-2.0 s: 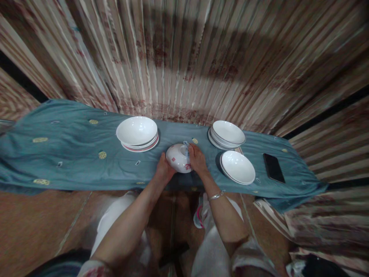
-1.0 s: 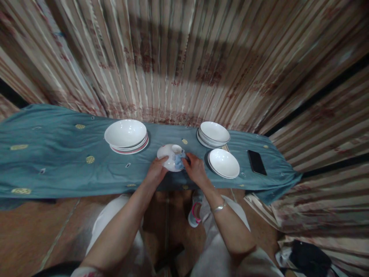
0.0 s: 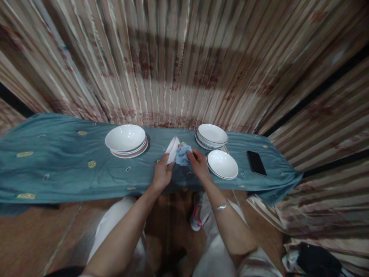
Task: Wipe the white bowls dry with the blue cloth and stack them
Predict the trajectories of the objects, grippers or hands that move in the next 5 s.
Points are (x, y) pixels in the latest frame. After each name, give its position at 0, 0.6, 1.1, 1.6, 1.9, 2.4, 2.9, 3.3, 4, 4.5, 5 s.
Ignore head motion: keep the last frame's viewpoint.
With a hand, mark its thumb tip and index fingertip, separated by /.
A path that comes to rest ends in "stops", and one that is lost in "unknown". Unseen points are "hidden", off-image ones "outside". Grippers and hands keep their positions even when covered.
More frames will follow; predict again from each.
white bowl with red rim and floral print: (174, 152) (178, 157) (180, 160) (178, 161) (180, 161) (181, 159) (180, 158) (181, 160) (181, 160) (181, 159) (207, 154)
light blue cloth: (183, 155) (192, 159) (191, 156) (180, 147) (172, 147) (162, 156) (163, 168) (182, 174) (199, 166) (198, 173) (230, 174)
left hand: (176, 163)/(175, 157) (177, 173)/(186, 171) (182, 175)/(162, 152) (181, 175)/(166, 156) (180, 175)/(167, 155) (179, 175)/(167, 158) (178, 173)/(174, 164) (181, 174)/(166, 155) (181, 174)/(167, 154) (180, 172)/(167, 153) (202, 169)/(186, 145)
right hand: (187, 152)/(184, 154) (193, 152)/(192, 158) (193, 154)/(192, 155) (182, 147)/(180, 147) (168, 148)/(166, 151) (163, 158)/(156, 159) (167, 170)/(158, 170) (184, 172)/(178, 174) (200, 158)/(196, 155) (195, 161)/(193, 167) (224, 155)/(218, 159)

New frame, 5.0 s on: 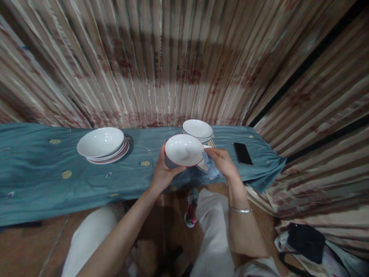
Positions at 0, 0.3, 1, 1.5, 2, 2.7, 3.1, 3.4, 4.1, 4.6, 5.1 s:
white bowl with red rim and floral print: (184, 152) (206, 151) (210, 156) stops
white ceramic bowl: (100, 143) (100, 143) (100, 143) (100, 143) (100, 143) (100, 143) (100, 143) (100, 143) (99, 144) (96, 141) (127, 137)
light blue cloth: (213, 169) (230, 167) (230, 169) (229, 169) (227, 168) (219, 166) (162, 174) (139, 165) (129, 160) (129, 159) (157, 160)
left hand: (185, 167)/(168, 144) (207, 166)/(191, 144) (209, 170)/(196, 149) (209, 172)/(196, 150) (211, 172)/(194, 150) (190, 172)/(174, 153) (137, 164)/(121, 152) (100, 158)/(74, 154) (94, 156)/(81, 147) (91, 152)/(76, 143) (122, 148)/(109, 139)
right hand: (205, 151)/(201, 156) (226, 153)/(221, 157) (226, 156)/(225, 163) (229, 157)/(224, 162) (226, 156)/(223, 162) (216, 150)/(209, 151) (152, 158)/(149, 159) (125, 149)/(131, 141) (118, 144)/(120, 137) (117, 142)/(121, 134) (150, 142)/(150, 133)

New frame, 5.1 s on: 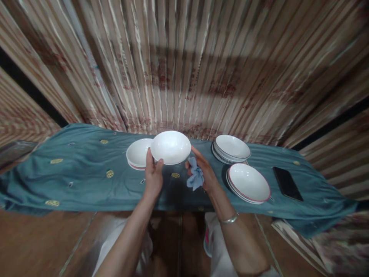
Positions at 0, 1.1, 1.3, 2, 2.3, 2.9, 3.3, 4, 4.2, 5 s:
white ceramic bowl: (171, 148) (187, 167) (188, 167) (185, 168) (188, 168) stops
light blue cloth: (195, 175) (210, 191) (210, 193) (193, 172) (181, 170) (183, 166) (185, 164) (177, 161) (173, 163) (175, 173)
left hand: (164, 158)/(151, 146) (179, 175)/(174, 164) (180, 175)/(175, 164) (179, 172)/(174, 163) (177, 171)/(175, 162) (178, 173)/(175, 163) stops
right hand: (192, 157)/(188, 145) (207, 175)/(201, 169) (206, 175)/(202, 172) (190, 160)/(187, 157) (181, 164)/(180, 157) (185, 171)/(180, 167) (187, 171)/(185, 166) (178, 169)/(174, 158) (176, 170)/(171, 160) (178, 177)/(171, 176)

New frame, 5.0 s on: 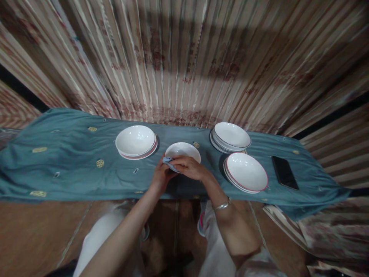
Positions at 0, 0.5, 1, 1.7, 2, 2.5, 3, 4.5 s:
light blue cloth: (170, 163) (179, 168) (186, 164) (189, 151) (189, 146) (183, 143) (176, 144) (178, 165)
right hand: (172, 167)/(165, 166) (183, 170)/(175, 170) (189, 167)/(187, 169) (193, 156)/(188, 156) (192, 152)/(186, 151) (186, 149)/(180, 146) (178, 152)/(173, 147) (181, 166)/(181, 172)

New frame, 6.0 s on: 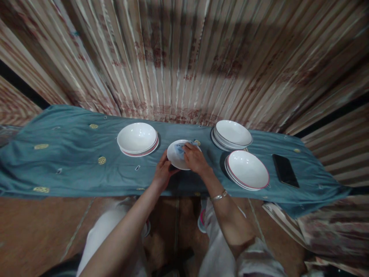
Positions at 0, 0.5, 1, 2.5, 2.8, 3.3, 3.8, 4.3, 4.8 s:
light blue cloth: (182, 148) (178, 147) (176, 153) (186, 160) (187, 154) (185, 145) (179, 144) (171, 147) (168, 156)
right hand: (185, 153)/(180, 149) (180, 154)/(174, 148) (177, 157)/(171, 153) (190, 160)/(189, 162) (191, 155)/(188, 158) (188, 151)/(181, 147) (182, 151)/(177, 142) (175, 155)/(168, 146) (173, 159)/(165, 156)

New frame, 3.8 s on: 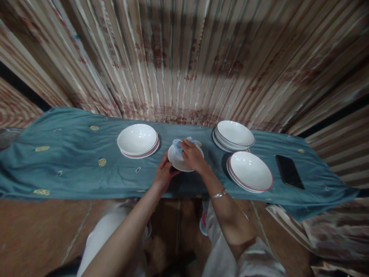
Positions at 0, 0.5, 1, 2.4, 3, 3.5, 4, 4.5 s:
light blue cloth: (180, 145) (171, 148) (169, 157) (196, 155) (191, 145) (189, 141) (182, 143) (173, 149)
right hand: (183, 152)/(177, 143) (176, 156)/(169, 147) (174, 161)/(165, 158) (197, 160)/(194, 163) (193, 149)/(188, 152) (189, 147)/(183, 148) (183, 148)/(177, 147) (176, 152)/(171, 152)

